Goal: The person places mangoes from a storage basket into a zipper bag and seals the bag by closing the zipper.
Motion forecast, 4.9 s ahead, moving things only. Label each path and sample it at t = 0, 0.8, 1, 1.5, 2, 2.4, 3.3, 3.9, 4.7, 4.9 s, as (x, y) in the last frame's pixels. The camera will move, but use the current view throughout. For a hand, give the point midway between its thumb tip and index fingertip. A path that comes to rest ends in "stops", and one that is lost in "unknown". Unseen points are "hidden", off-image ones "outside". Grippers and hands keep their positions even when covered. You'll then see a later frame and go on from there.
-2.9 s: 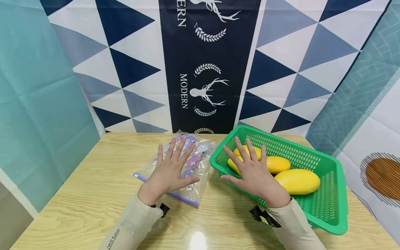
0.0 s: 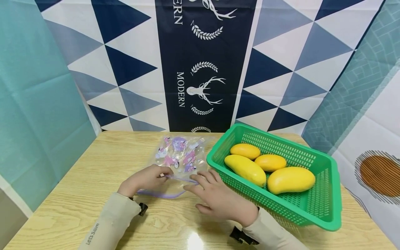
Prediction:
clear zipper bag with purple seal: (176, 165) (172, 164) (174, 162) (182, 162) (187, 169) (188, 171) (185, 166) (182, 163) stops
left hand: (177, 178) (169, 165) (170, 161) (180, 158) (189, 162) (190, 164) (181, 160) (170, 153) (160, 147) (158, 146)
right hand: (197, 196) (218, 170) (223, 165) (229, 158) (206, 176) (201, 186) (211, 180) (214, 179) (218, 180) (219, 180)

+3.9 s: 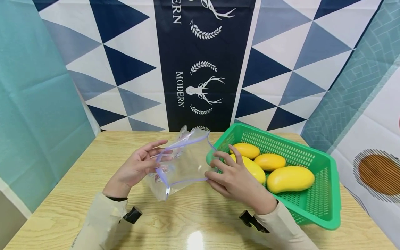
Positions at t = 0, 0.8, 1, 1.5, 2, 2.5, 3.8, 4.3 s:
left hand: (169, 153) (160, 147) (158, 146) (159, 146) (165, 149) (171, 149) (176, 151) (176, 151)
right hand: (214, 179) (217, 180) (218, 180) (221, 180) (220, 177) (220, 174) (218, 174) (223, 167)

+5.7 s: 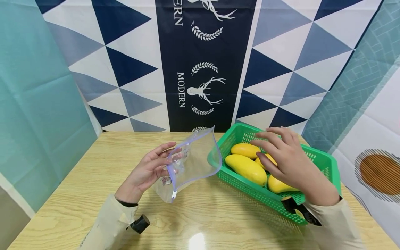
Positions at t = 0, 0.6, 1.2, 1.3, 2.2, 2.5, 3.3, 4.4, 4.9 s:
left hand: (180, 153) (181, 154) (183, 155) (183, 155) (186, 157) stops
right hand: (261, 149) (267, 149) (264, 152) (263, 153) (259, 167) (258, 171) (258, 171) (263, 158) (262, 158)

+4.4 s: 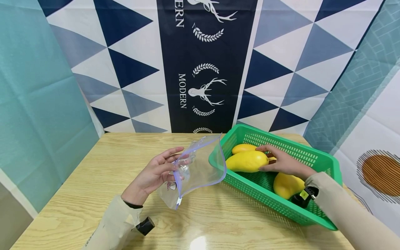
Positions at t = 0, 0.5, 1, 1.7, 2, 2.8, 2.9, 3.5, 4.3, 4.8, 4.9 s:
large long yellow mango: (248, 162) (248, 162) (248, 162) (249, 156) (250, 153) (253, 148) (254, 147) (259, 141) (262, 136) stops
right hand: (264, 159) (263, 159) (264, 159) (267, 154) (269, 151) (274, 145) (275, 144) (280, 141) (285, 138) stops

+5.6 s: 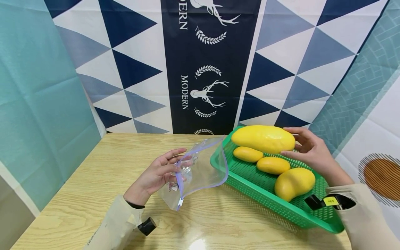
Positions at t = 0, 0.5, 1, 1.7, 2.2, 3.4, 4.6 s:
large long yellow mango: (264, 139) (259, 141) (257, 143) (251, 147) (246, 152) (233, 164) (222, 167)
right hand: (290, 142) (286, 143) (284, 145) (279, 149) (273, 152) (260, 165) (242, 169)

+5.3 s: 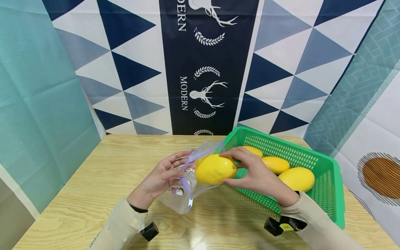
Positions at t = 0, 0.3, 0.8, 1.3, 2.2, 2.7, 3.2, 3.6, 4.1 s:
large long yellow mango: (216, 169) (214, 170) (211, 171) (209, 173) (199, 180) stops
right hand: (228, 169) (224, 168) (217, 170) (217, 172) (218, 171) (225, 165) (236, 157) (245, 152) (254, 147)

